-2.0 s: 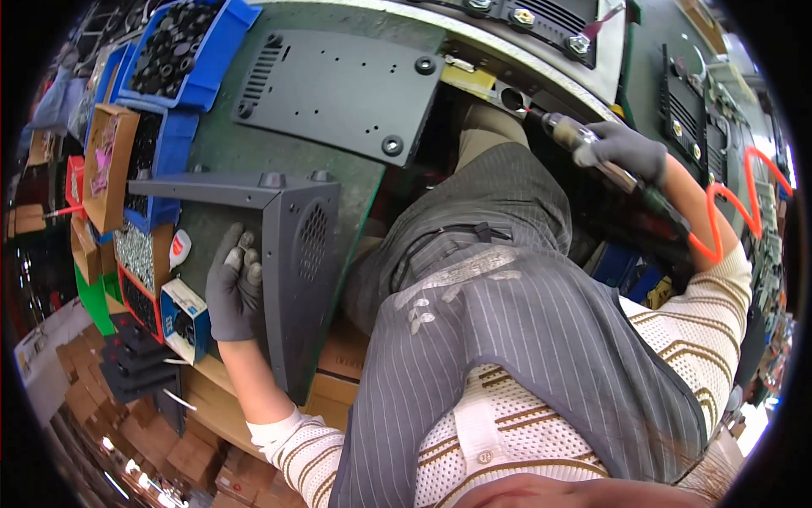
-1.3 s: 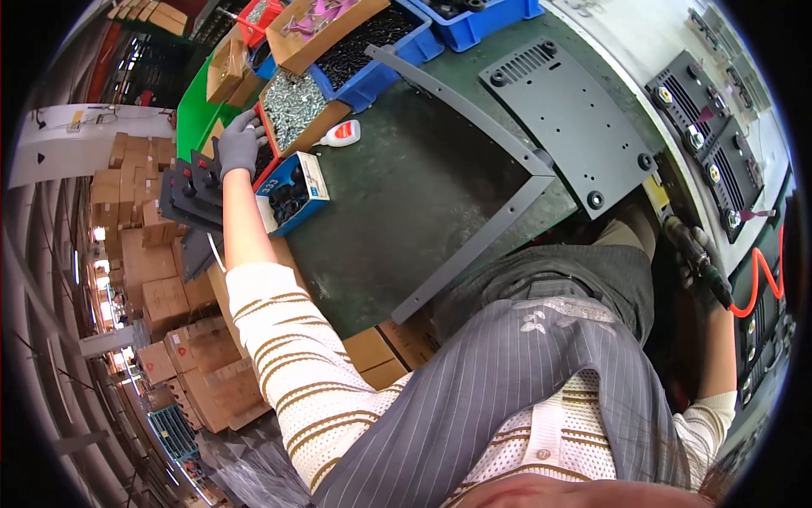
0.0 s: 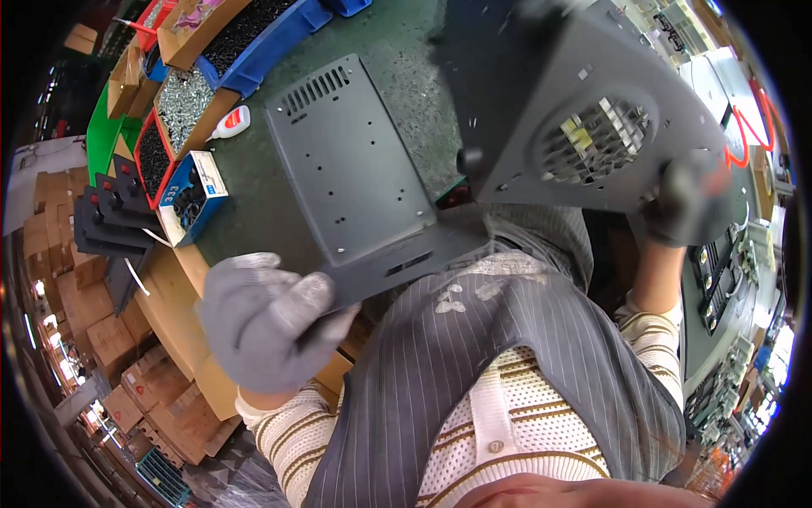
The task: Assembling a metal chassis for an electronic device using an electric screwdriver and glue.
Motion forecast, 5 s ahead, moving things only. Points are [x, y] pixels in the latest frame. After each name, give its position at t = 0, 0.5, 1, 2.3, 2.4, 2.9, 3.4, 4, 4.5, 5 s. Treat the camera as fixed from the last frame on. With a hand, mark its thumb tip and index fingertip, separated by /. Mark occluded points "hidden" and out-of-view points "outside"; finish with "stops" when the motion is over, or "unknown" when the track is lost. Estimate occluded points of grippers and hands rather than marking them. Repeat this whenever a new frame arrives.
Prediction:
black L-shaped metal chassis: [370, 203] [378, 189] [381, 159] stops
black L-shaped metal chassis: [546, 114] [478, 89] [460, 70] [460, 70] [460, 70] [460, 70] [460, 70] [471, 98] [471, 111] [481, 98]
red and black rocker switch: hidden hidden hidden hidden [683, 167] [680, 152] [662, 98] [607, 83] [595, 64] [582, 47]
left hand: [343, 295]/[312, 272] [382, 261]/[373, 253] [389, 226]/[362, 197] [260, 179]/[247, 146] [223, 142]/[222, 103] [694, 153]/[698, 53] outside [595, 67]/[547, 27] [563, 80]/[536, 27] [572, 60]/[536, 23]
right hand: [678, 175]/[668, 146] [585, 114]/[545, 73] [682, 211]/[685, 205] [662, 184]/[660, 168] [685, 182]/[686, 167] [658, 147]/[711, 86] [660, 122]/[671, 55] [605, 115]/[625, 81] [587, 84]/[591, 64] [606, 79]/[608, 27]

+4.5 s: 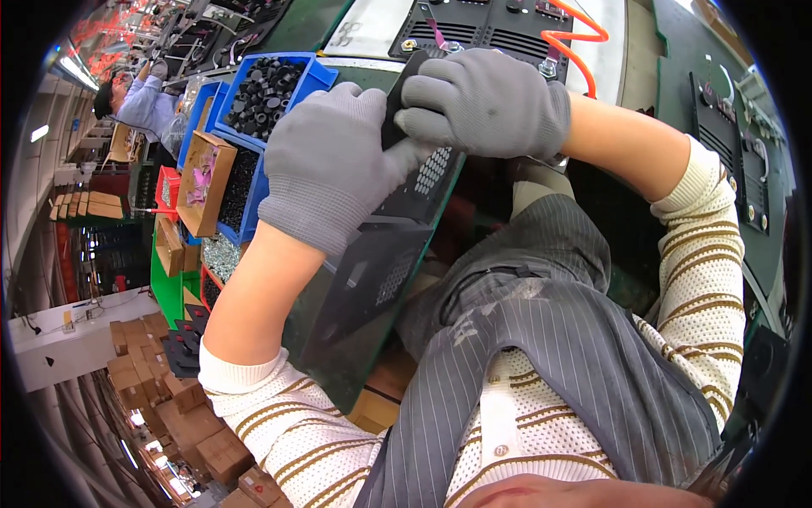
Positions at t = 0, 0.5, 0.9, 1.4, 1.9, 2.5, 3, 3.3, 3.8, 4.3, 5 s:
black L-shaped metal chassis: [362, 260] [362, 260] [362, 260] [362, 260] [343, 255] [343, 282] [339, 272] [345, 266] stops
black L-shaped metal chassis: [412, 184] [412, 170] [381, 165] stops
red and black rocker switch: [423, 112] [410, 105] [410, 63] stops
red and black rocker switch: hidden hidden [323, 140] [314, 246] [352, 275] [338, 272] [340, 263] [358, 214] stops
left hand: [416, 141]/[370, 120] [410, 121]/[368, 118] [196, 60]/[322, 39] [169, 236]/[245, 103] [377, 318]/[328, 295] [336, 285]/[299, 293] [361, 241]/[344, 204] [432, 212]/[428, 184] [279, 264]/[262, 264] [273, 315]/[262, 321] [232, 310]/[226, 287]
right hand: [433, 130]/[419, 115] [449, 109]/[426, 60] [385, 173]/[321, 65] [343, 242]/[303, 207] [396, 279]/[387, 270] [359, 272]/[335, 227] [370, 249]/[332, 222] [392, 228]/[372, 183] [406, 205]/[381, 138] [410, 190]/[390, 122] [264, 259]/[220, 250]

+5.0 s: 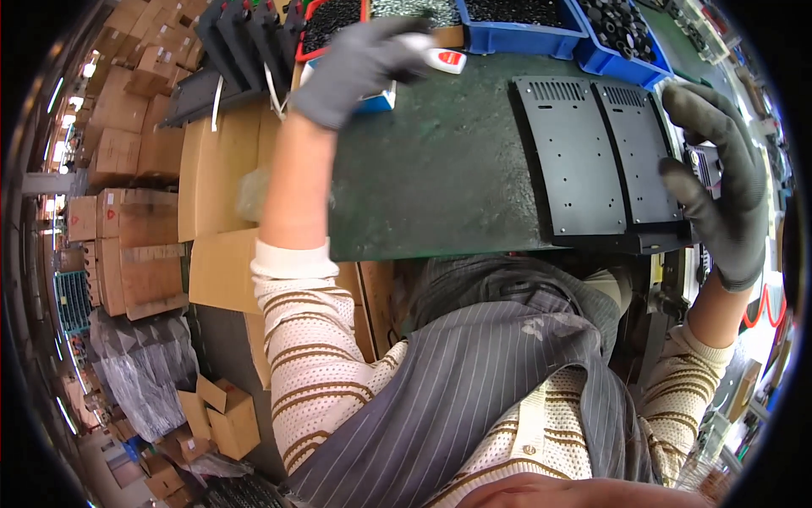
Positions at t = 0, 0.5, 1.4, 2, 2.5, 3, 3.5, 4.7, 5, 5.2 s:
black plastic cable gland: hidden [706, 127] [705, 224] [699, 258] [705, 259] [715, 240] [718, 239] [714, 242] stops
black plastic hex nut: hidden hidden hidden [560, 152] [632, 165] [699, 184] [702, 219] [714, 224] [716, 222] [707, 222]
left hand: [429, 47]/[436, 27] [493, 100]/[519, 82] [311, 80]/[298, 79] [559, 137]/[561, 129] [563, 160]/[558, 150] [697, 180]/[696, 172] [711, 228]/[701, 225] [734, 182]/[728, 184] [737, 187]/[732, 192] [734, 182]/[737, 206]
right hand: [685, 164]/[678, 99] [710, 144]/[692, 84] [745, 284]/[758, 274] [698, 277]/[708, 253] [694, 276]/[707, 259] [691, 243]/[712, 238] [704, 235]/[701, 247] [691, 242]/[703, 240] [691, 243]/[702, 238] [693, 248]/[700, 244]

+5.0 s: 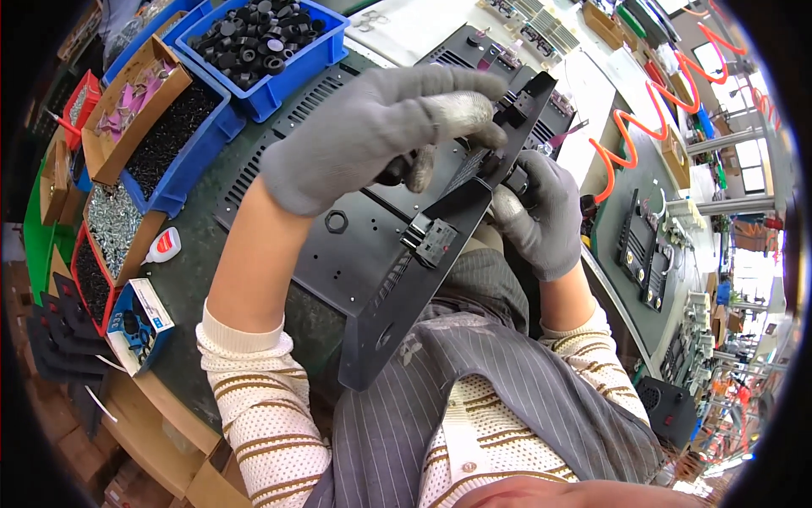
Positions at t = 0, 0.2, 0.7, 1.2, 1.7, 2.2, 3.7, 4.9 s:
black plastic cable gland: [513, 179] [518, 178] [508, 185] [517, 184] hidden hidden [534, 152] [534, 152]
black plastic cable gland: [393, 169] [385, 180] hidden hidden hidden [444, 147] [462, 285] [473, 270]
black plastic hex nut: [490, 165] [484, 165] [473, 164] [484, 162] hidden hidden hidden hidden
black plastic hex nut: [336, 222] [336, 222] [336, 222] [336, 222] [336, 222] [336, 222] [336, 222] [429, 268]
left hand: [482, 104]/[493, 91] [460, 124]/[508, 115] [470, 170]/[476, 146] [475, 162]/[475, 142] [461, 150]/[464, 93] [461, 191]/outside [289, 195]/[294, 179] [415, 284]/[424, 254]
right hand: [486, 196]/[499, 168] [492, 201]/[503, 174] [510, 195]/[508, 170] [498, 191]/[519, 155] [483, 167]/[472, 159] [452, 210]/[439, 103] [451, 302]/[485, 280] [444, 291]/[463, 247]

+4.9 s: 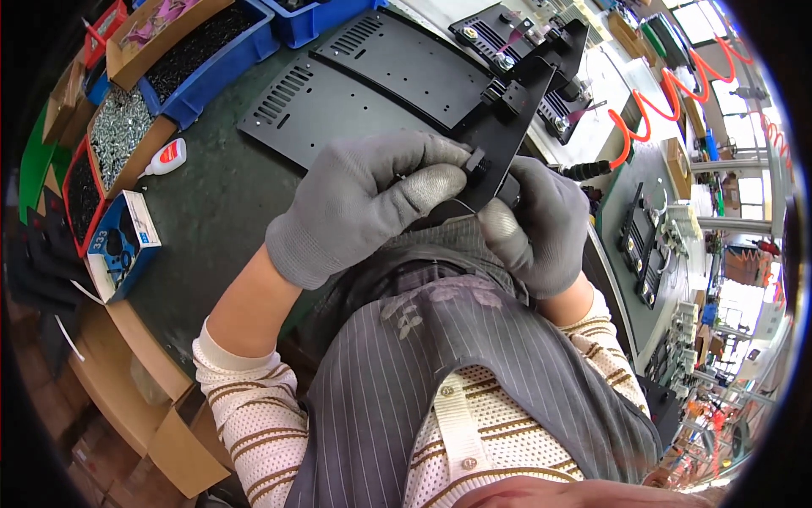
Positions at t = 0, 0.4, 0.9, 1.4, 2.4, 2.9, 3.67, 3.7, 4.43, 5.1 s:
white glue bottle with red label: [167, 157] [167, 157] [167, 157] [167, 157] [167, 157] [167, 157] [167, 157] [167, 157] [172, 152] [178, 202]
left hand: [452, 183]/[461, 161] [465, 177]/[475, 146] [450, 197]/[470, 142] [436, 98]/[458, 85] [463, 183]/[463, 149] [458, 179]/[465, 139] [464, 186]/[471, 141] [463, 184]/[469, 140] [184, 137]/[157, 136] [198, 200]/[175, 213]
right hand: [475, 206]/[495, 166] [472, 208]/[495, 164] [473, 219]/[492, 176] [476, 211]/[483, 169] [482, 213]/[495, 172] [476, 223]/[487, 185] [472, 203]/[490, 178] [473, 201]/[485, 178] [492, 177]/[443, 179] [498, 128]/[485, 127]

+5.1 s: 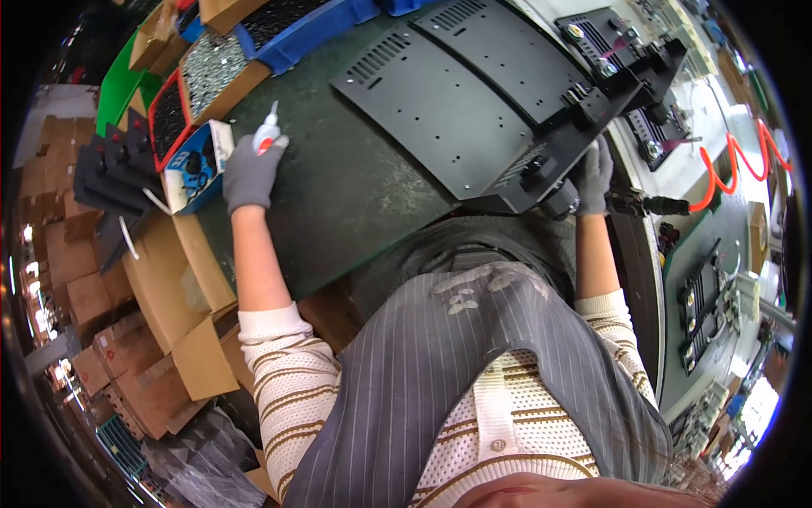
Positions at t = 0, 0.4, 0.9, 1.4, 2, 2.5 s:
white glue bottle with red label: [266, 136] [345, 115] [425, 151] [429, 102] [612, 13] [618, 6]
left hand: [287, 138]/[262, 145] [355, 143]/[341, 100] [434, 199]/[442, 127] [427, 129]/[433, 87] [586, 46]/[589, 21] [593, 43]/[600, 20]
right hand: [593, 135]/[580, 131] [590, 139]/[580, 135] [585, 140]/[578, 138] [588, 141]/[582, 139] [576, 145]/[572, 144] [573, 151]/[568, 149]

